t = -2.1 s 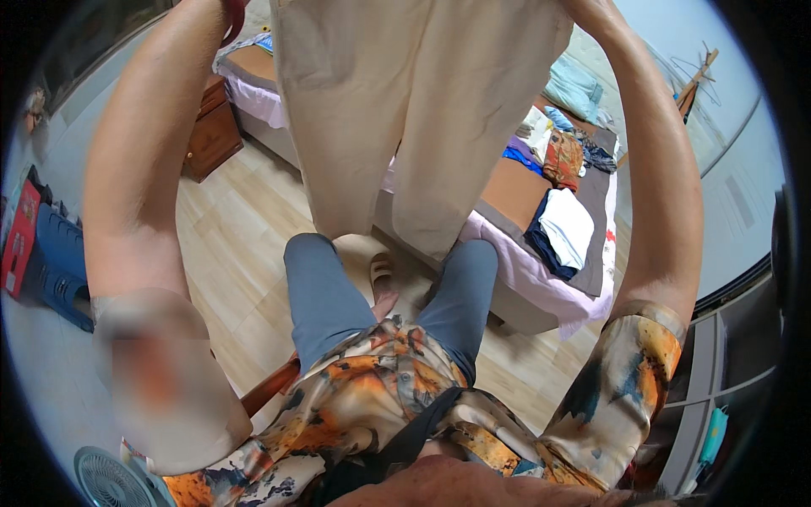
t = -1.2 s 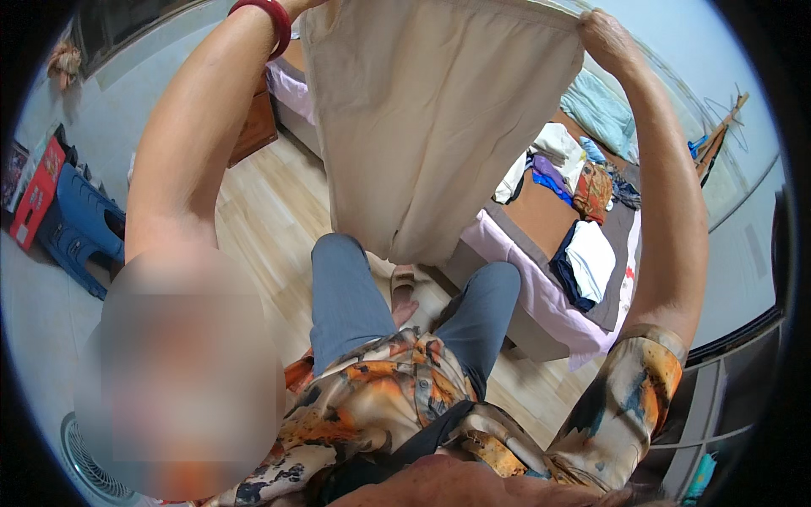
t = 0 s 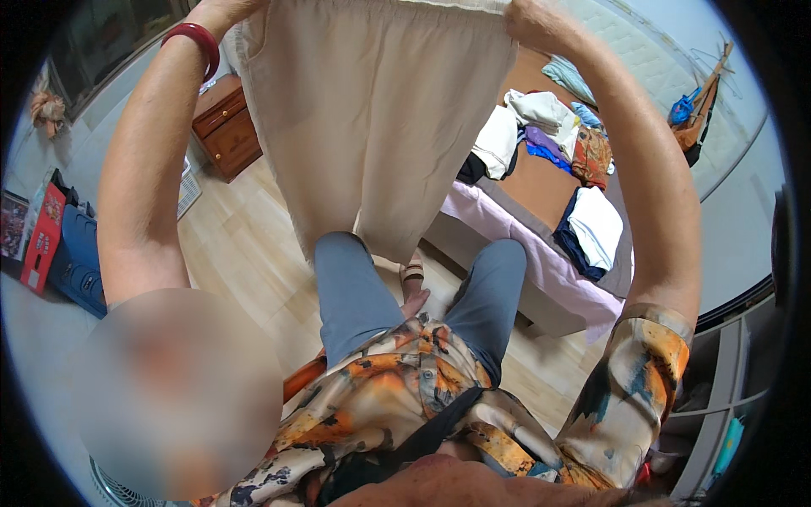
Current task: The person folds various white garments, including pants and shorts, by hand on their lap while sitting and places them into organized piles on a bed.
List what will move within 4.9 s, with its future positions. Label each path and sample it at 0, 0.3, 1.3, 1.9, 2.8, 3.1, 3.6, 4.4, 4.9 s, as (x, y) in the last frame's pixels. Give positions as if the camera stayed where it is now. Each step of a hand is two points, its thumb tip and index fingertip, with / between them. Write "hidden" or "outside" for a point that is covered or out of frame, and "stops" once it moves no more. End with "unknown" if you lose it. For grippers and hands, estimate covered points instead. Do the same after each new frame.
cream elastic-waist pants: (374, 114) (366, 110) (396, 129) (408, 158) (443, 178) (450, 180) (432, 177) (412, 152) (407, 152)
left hand: outside (234, 8)/(234, 4) (276, 35)/(265, 43) (298, 65)/(278, 75) (415, 158)/(405, 136) (402, 150)/(419, 132) (400, 74)/(409, 77) (393, 53)/(397, 59) (375, 21)/(364, 37)
right hand: (520, 13)/(529, 11) (510, 13)/(512, 11) (543, 26)/(546, 34) (536, 57)/(518, 51) (457, 36)/(454, 51) (500, 47)/(495, 56) (489, 104)/(478, 88) (479, 88)/(483, 82) (472, 44)/(490, 39)

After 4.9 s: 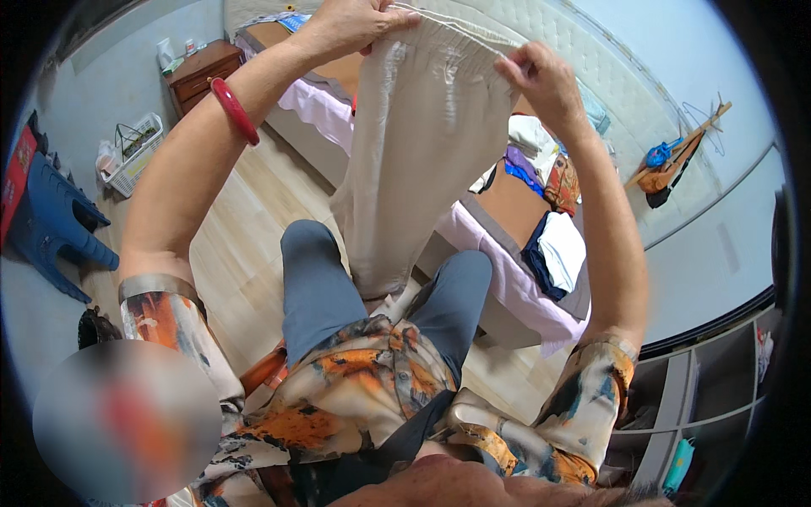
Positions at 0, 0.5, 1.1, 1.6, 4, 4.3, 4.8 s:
cream elastic-waist pants: (412, 152) (401, 137) (447, 138) (446, 134) (405, 99) (433, 268) (401, 291)
left hand: (417, 18)/(398, 31) (411, 14)/(391, 28) (366, 237)/(367, 235) (383, 206)/(368, 194) (288, 10)/(290, 13) (390, 174)/(386, 172) (298, 297)/(297, 311)
right hand: (499, 64)/(514, 64) (508, 48)/(519, 52) outside outside (669, 76)/(661, 82) (624, 265)/(623, 276) (587, 330)/(587, 338)

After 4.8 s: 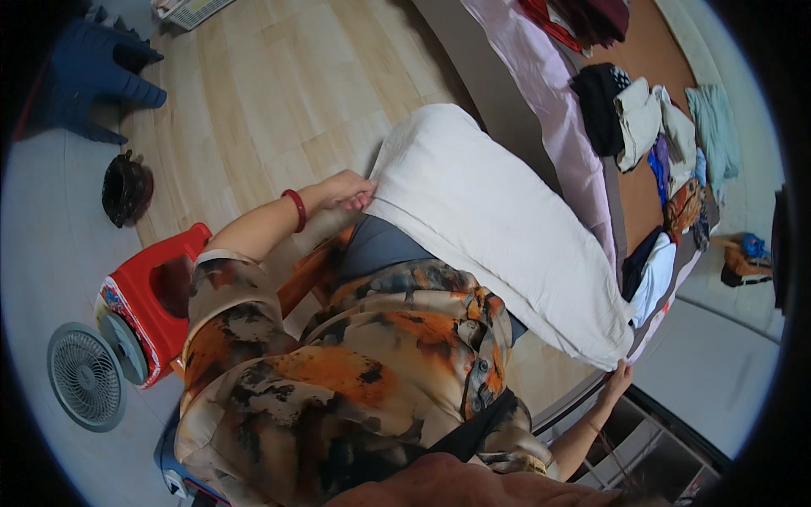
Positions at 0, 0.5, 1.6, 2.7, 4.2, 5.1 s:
cream elastic-waist pants: (494, 222) (501, 230) (509, 241) (552, 210) (503, 203) (502, 204)
left hand: (376, 180)/(368, 194) (388, 171)/(383, 182) (388, 191)/(378, 206) outside (393, 168)/(401, 158) (378, 184)/(372, 191)
right hand: (622, 359)/(618, 366) (619, 367)/(616, 374) (607, 378)/(603, 383) (632, 376)/(628, 375) (493, 267)/(495, 254) (487, 272)/(488, 265)

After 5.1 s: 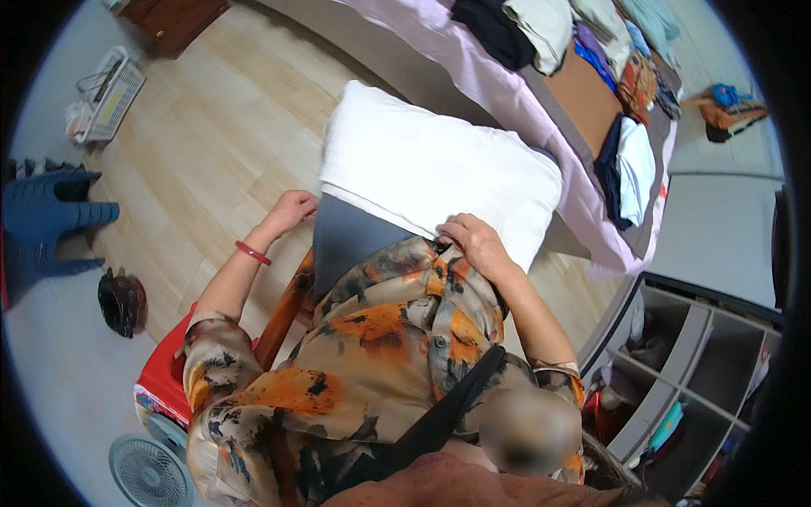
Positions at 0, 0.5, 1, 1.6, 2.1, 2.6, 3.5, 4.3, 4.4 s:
cream elastic-waist pants: (437, 165) (434, 161) (421, 164) (430, 160) (437, 165) (446, 174) (436, 174) stops
left hand: (317, 200)/(316, 209) (319, 166)/(336, 168) (304, 150)/(318, 146) (291, 128)/(301, 125) (204, 97)/(215, 86) (323, 177)/(337, 182) (399, 218)/(410, 224) (424, 214)/(430, 218) (426, 214)/(432, 218)
right hand: (447, 239)/(445, 231) (378, 197)/(381, 190) (374, 211)/(371, 204) (370, 222)/(363, 204) (551, 249)/(550, 247) (520, 150)/(521, 145) (480, 118)/(479, 115) (467, 133)/(470, 133) (468, 132)/(470, 131)

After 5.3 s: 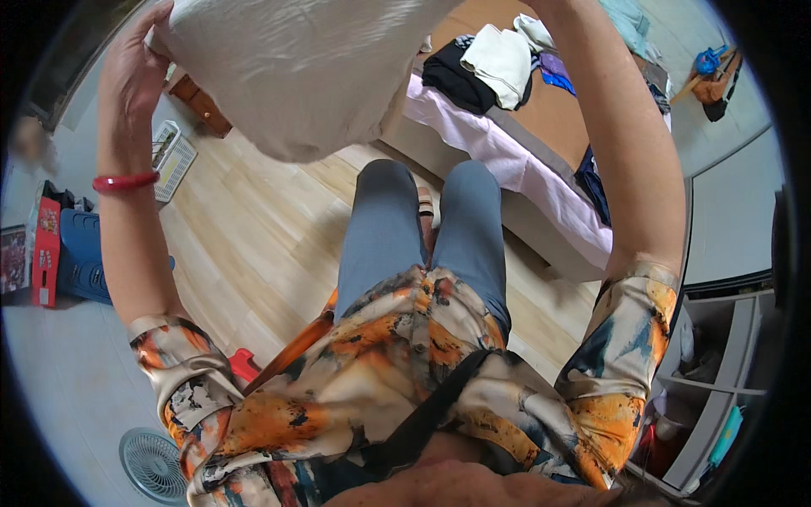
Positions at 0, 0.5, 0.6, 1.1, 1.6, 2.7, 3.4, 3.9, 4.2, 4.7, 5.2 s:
cream elastic-waist pants: (304, 70) (291, 85) (288, 99) (342, 166) (428, 228) (460, 241) (445, 221) (420, 215) (443, 224) (437, 222) (427, 217)
left hand: (148, 21)/(161, 15) (142, 21)/(151, 13) (142, 31)/(151, 22) (311, 8)/outside (498, 224)/(501, 203) (377, 227)/(383, 228) (371, 186)/(399, 177) (315, 176)/(347, 162) (394, 193)/(385, 178) (439, 274)/(430, 237) (435, 280)/(435, 249)
right hand: outside outside outside (418, 187)/(418, 188) (529, 296)/(523, 300) (555, 212)/(562, 210) (387, 206)/(403, 183) (350, 191)/(360, 177) (413, 217)/(408, 201) (506, 218)/(517, 203) (454, 213)/(448, 186)

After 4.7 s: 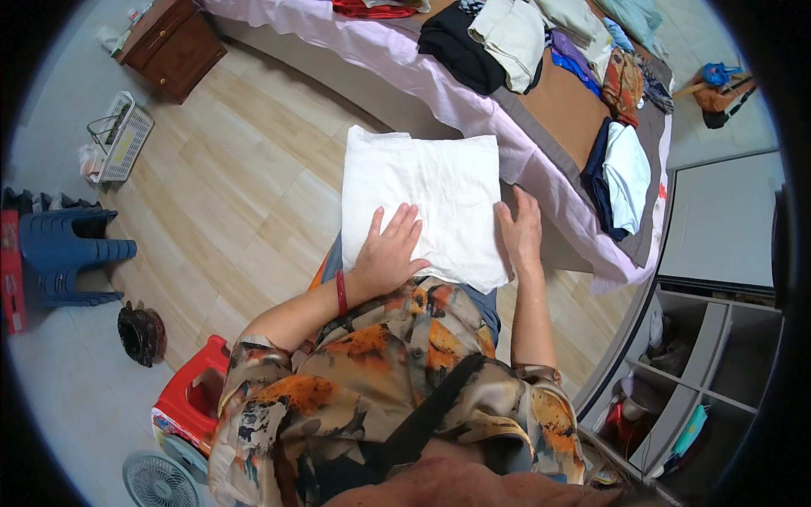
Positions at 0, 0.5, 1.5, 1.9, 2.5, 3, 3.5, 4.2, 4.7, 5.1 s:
cream elastic-waist pants: (424, 205) (416, 203) (373, 201) (374, 203) (616, 171) (639, 183) (627, 179) stops
off-white folded shorts: (509, 39) (509, 39) (509, 39) (509, 39) (509, 39) (509, 39) (509, 39) (509, 39) (514, 27) (528, 51)
left hand: (427, 266)/(418, 224) (422, 272)/(423, 237) (334, 165)/(342, 165) (337, 168)/(344, 159) (598, 120)/(596, 104) (616, 202)/(622, 175) (600, 193)/(607, 171) (541, 126)/(544, 115) (539, 133)/(538, 122) (544, 126)/(538, 125)
right hand: (501, 206)/(513, 190) (452, 207)/(444, 171) (379, 258)/(372, 246) (384, 238)/(387, 215) (581, 217)/(595, 197) (629, 212)/(627, 209) (618, 153)/(628, 149) (606, 129)/(615, 121) (503, 56)/(506, 51) (588, 104)/(577, 90)

